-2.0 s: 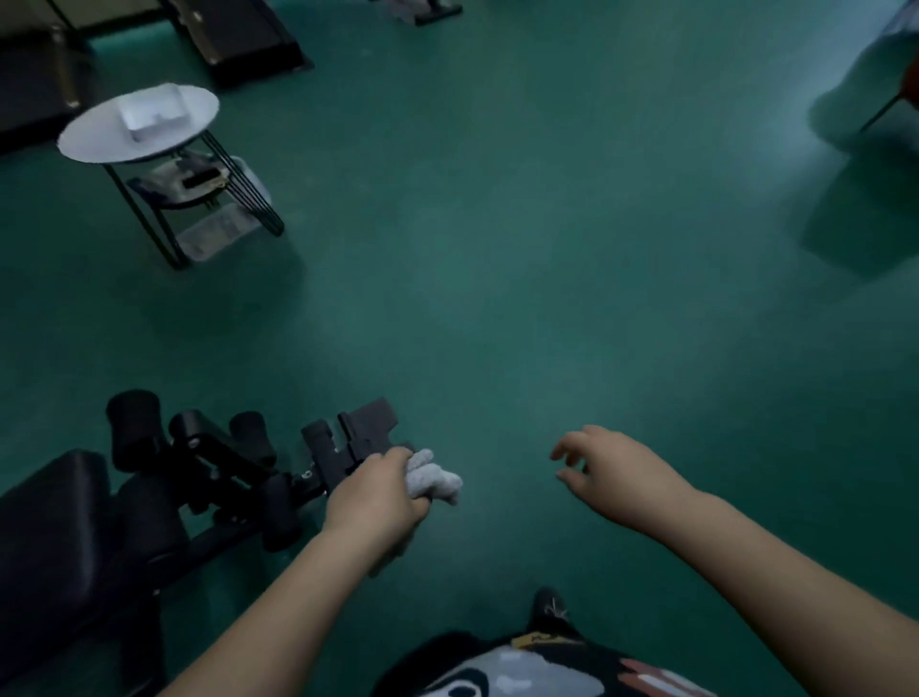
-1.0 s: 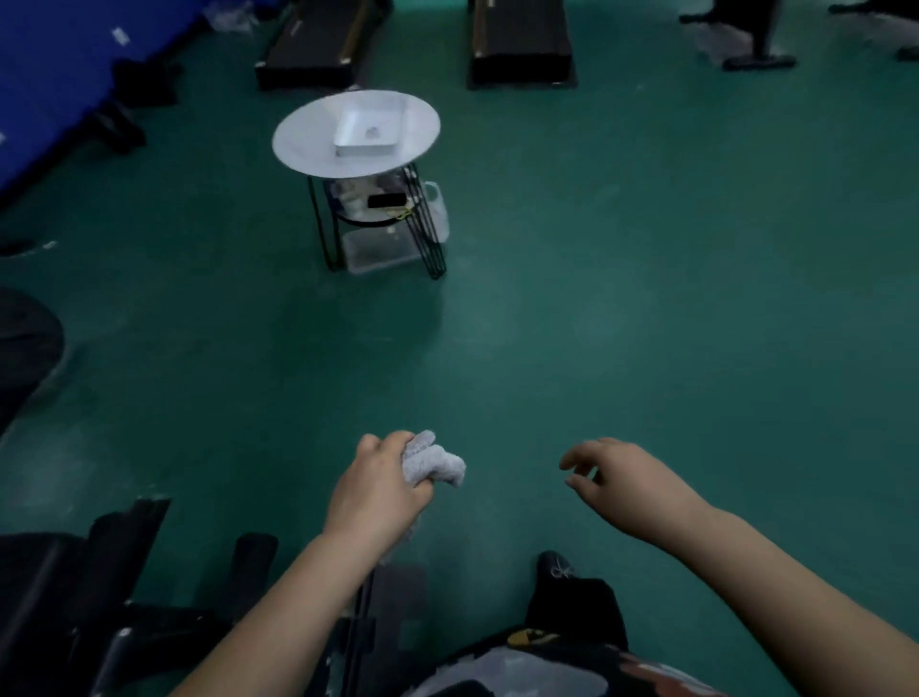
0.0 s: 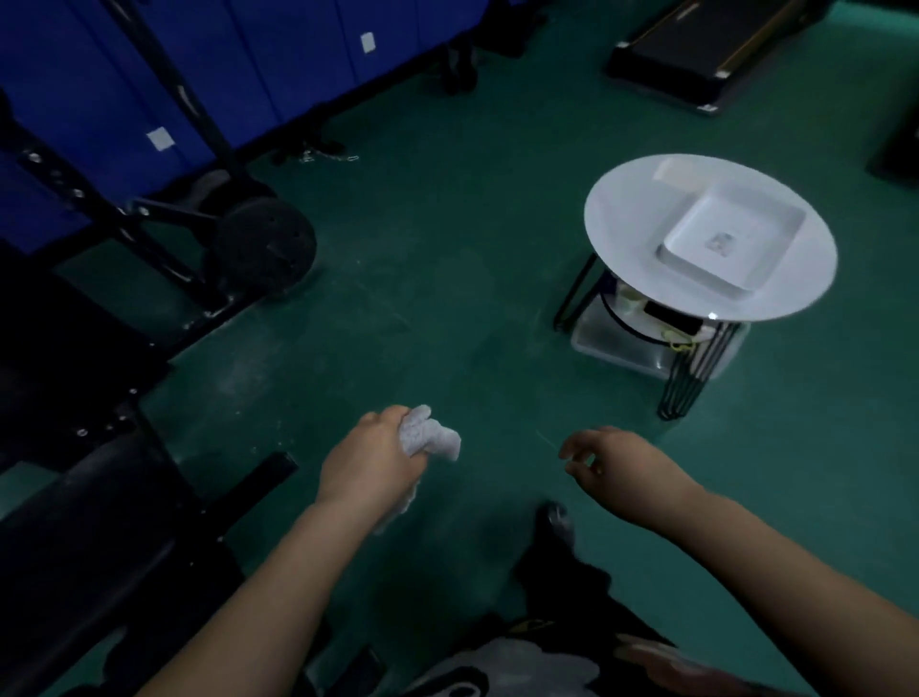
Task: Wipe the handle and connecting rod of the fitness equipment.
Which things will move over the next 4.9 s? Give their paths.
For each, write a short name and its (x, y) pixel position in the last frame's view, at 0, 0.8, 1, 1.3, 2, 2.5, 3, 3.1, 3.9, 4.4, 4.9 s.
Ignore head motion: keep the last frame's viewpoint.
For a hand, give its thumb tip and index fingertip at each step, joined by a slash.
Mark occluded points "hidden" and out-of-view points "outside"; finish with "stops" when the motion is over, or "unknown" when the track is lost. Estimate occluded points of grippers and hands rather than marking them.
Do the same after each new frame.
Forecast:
light grey cleaning cloth: (427, 437) (264, 232) (228, 187) (185, 113) (33, 35) outside outside outside outside outside outside
left hand: (422, 439)/(418, 411) (265, 232)/(247, 226) (230, 185)/(207, 180) (191, 111)/(155, 104) (36, 22)/(2, 19) outside outside outside outside outside outside
right hand: (568, 462)/(560, 458) (367, 191)/(360, 197) (319, 152)/(304, 152) (236, 104)/(222, 96) (17, 29)/(2, 37) outside outside outside outside outside outside

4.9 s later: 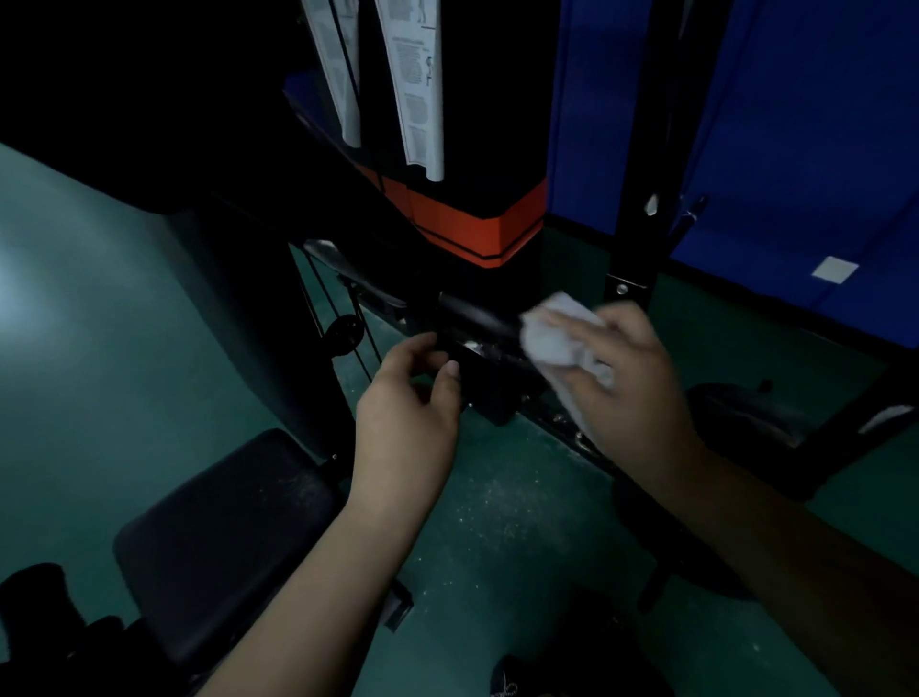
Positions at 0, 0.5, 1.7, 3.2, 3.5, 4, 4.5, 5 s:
light grey cleaning cloth: (560, 345) (609, 359) (534, 327) (419, 274) (467, 347) (479, 313) (442, 248) (397, 177)
left hand: (450, 362)/(438, 332) (531, 338)/(502, 289) (549, 322)/(510, 291) (522, 314)/(490, 306) (520, 318)/(491, 307) (524, 313)/(494, 307) (512, 304)/(468, 302) (453, 275)/(377, 262)
right hand: (550, 357)/(540, 314) (594, 335)/(588, 349) (521, 330)/(509, 327) (399, 273)/(405, 281) (470, 362)/(449, 351) (478, 318)/(472, 320) (422, 235)/(432, 259) (384, 150)/(364, 161)

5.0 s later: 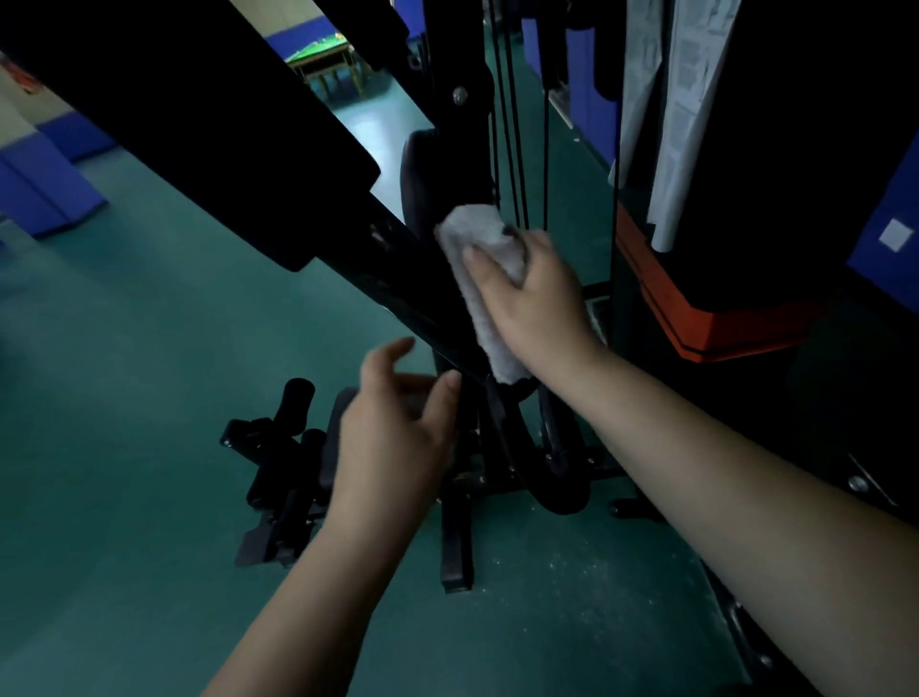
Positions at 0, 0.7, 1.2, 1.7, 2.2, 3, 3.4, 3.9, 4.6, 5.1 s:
light grey cleaning cloth: (484, 273) (392, 225) (459, 276) (549, 360) (399, 398) (462, 377) (433, 334) (472, 411) (442, 341) (461, 371)
left hand: (460, 372)/(419, 333) (324, 219)/(214, 169) (329, 229)/(223, 185) (319, 274)/(236, 236) (369, 380)/(376, 365) (461, 383)/(416, 344) (439, 351)/(375, 311) (451, 423)/(464, 384) (432, 332)/(423, 299) (450, 347)/(467, 314)
right hand: (470, 253)/(469, 251) (378, 222)/(394, 210) (440, 270)/(459, 277) (538, 339)/(540, 349) (434, 412)/(430, 370) (502, 392)/(505, 436) (504, 395)/(509, 441) (540, 399)/(504, 429) (536, 387)/(527, 441) (512, 391)/(510, 441)

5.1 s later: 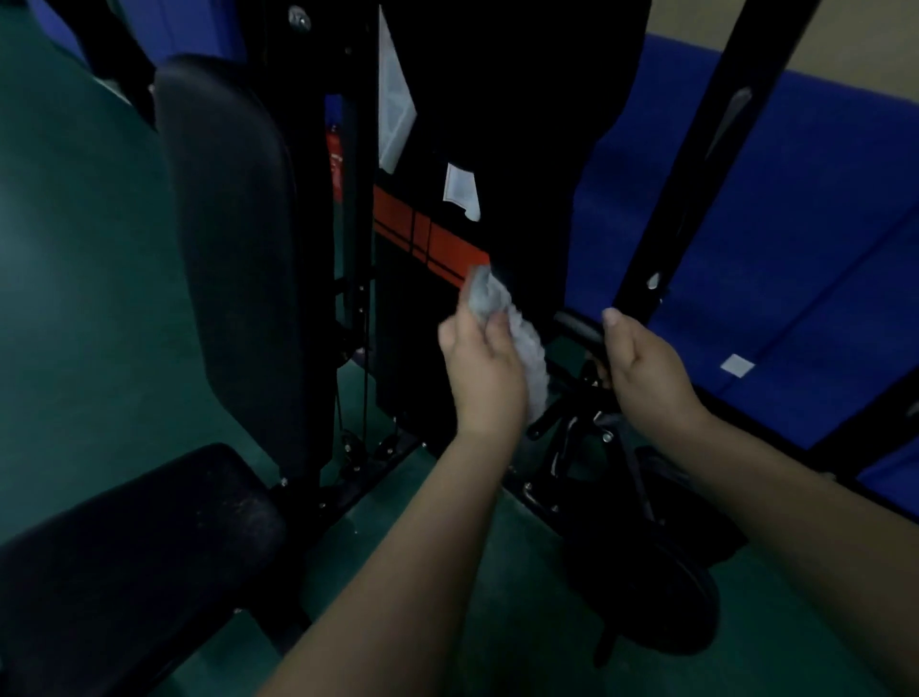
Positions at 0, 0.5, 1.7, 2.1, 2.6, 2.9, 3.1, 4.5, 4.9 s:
light grey cleaning cloth: (507, 328) (474, 431) (563, 368) (470, 360) (526, 389) (507, 355) (496, 350) (492, 260) (478, 341)
left hand: (496, 303)/(482, 268) (465, 409)/(462, 386) (552, 379)/(562, 361) (458, 350)/(443, 339) (522, 378)/(510, 348) (507, 361)/(499, 345) (479, 325)/(479, 303) (454, 205)/(484, 220) (475, 307)/(468, 278)
right hand: (608, 311)/(605, 363) (609, 315)/(587, 358) (611, 315)/(599, 365) (615, 313)/(596, 364) (613, 314)/(594, 363) (607, 322)/(593, 369) (579, 343)/(590, 360) (594, 357)/(598, 348) (614, 350)/(636, 312)

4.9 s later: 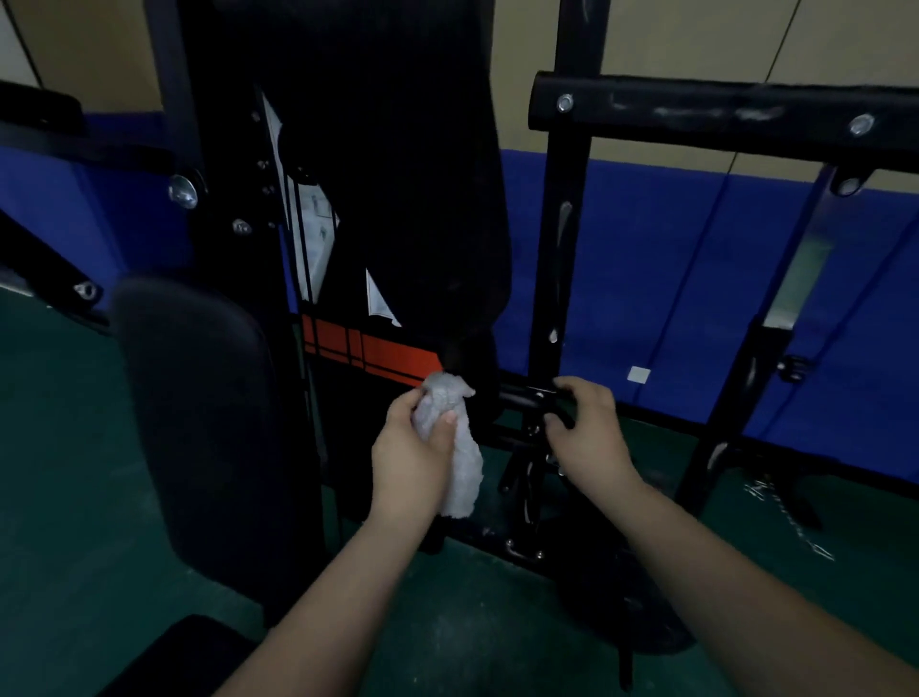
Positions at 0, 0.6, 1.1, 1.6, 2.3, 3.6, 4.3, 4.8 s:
light grey cleaning cloth: (454, 434) (566, 371) outside outside outside outside outside outside
left hand: (445, 411)/(432, 390) (498, 349)/(481, 320) outside (400, 41)/outside (394, 58)/outside (375, 99)/outside (363, 90)/outside (382, 97)/outside
right hand: (546, 410)/(551, 380) (584, 317)/(559, 290) outside outside outside outside outside outside

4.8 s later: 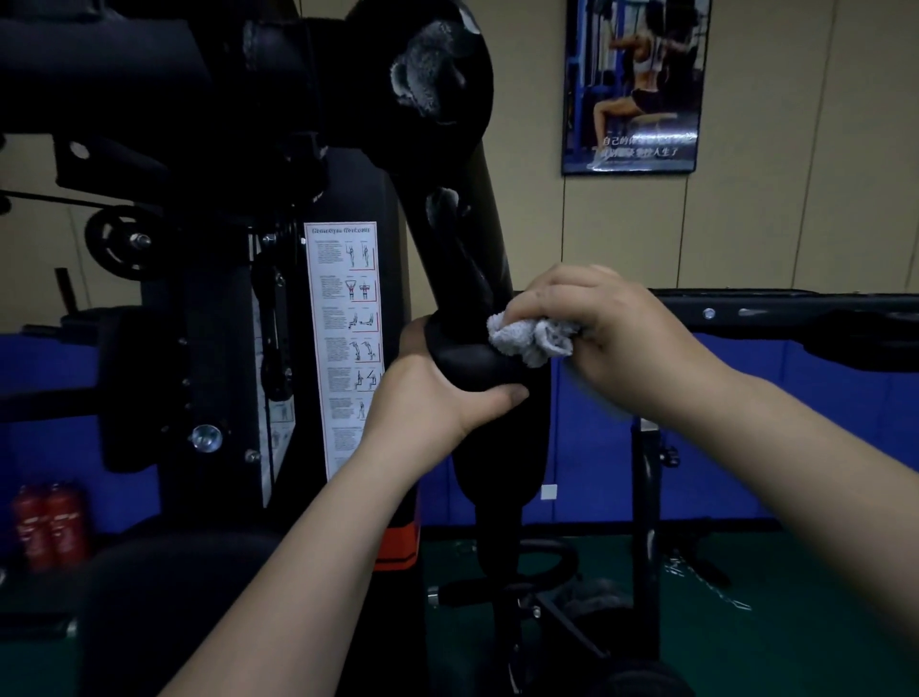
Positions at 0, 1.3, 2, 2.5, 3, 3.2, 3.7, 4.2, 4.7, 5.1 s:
light grey cleaning cloth: (531, 339) (561, 319) (513, 193) (519, 229) (523, 290) (498, 188) (460, 228) (462, 259) (524, 239) (520, 225)
left hand: (521, 388)/(449, 315) (518, 366)/(451, 320) (479, 326)/(441, 281) (482, 326)/(441, 289) (477, 327)/(451, 291) (476, 328)/(449, 290) (462, 338)/(453, 296) (463, 355)/(444, 310) (469, 314)/(468, 287) (456, 286)/(440, 253)
right hand: (570, 334)/(500, 319) (570, 312)/(522, 312) (499, 186)/(487, 139) (502, 237)/(504, 202) (522, 305)/(504, 252) (487, 206)/(499, 150) (452, 248)/(442, 206) (454, 276)/(461, 249) (505, 242)/(488, 218) (503, 220)/(508, 210)

